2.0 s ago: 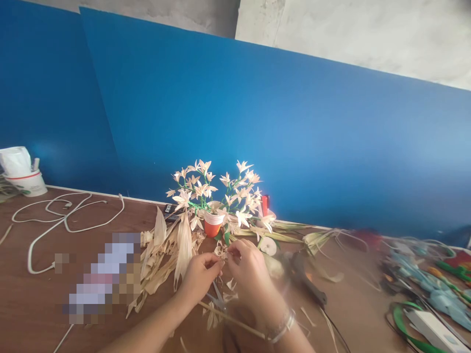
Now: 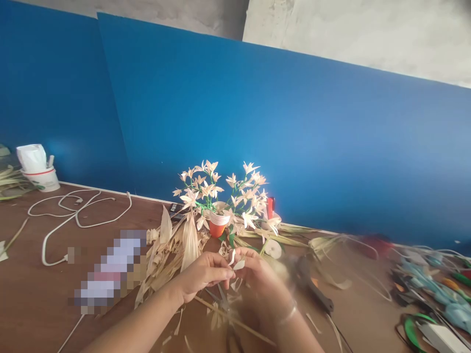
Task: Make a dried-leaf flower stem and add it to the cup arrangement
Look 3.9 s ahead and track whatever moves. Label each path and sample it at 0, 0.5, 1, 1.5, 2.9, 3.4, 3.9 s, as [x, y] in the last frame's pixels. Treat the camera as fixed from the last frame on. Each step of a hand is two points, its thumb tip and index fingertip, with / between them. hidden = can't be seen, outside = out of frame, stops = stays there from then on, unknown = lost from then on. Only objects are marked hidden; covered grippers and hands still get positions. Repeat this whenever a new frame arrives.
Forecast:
right hand: [235, 261]/[235, 261] [236, 261]/[236, 261] [236, 263]/[237, 265] [237, 264]/[238, 265] [237, 261]/[238, 269] [237, 260]/[235, 269] [243, 246]/[235, 248]

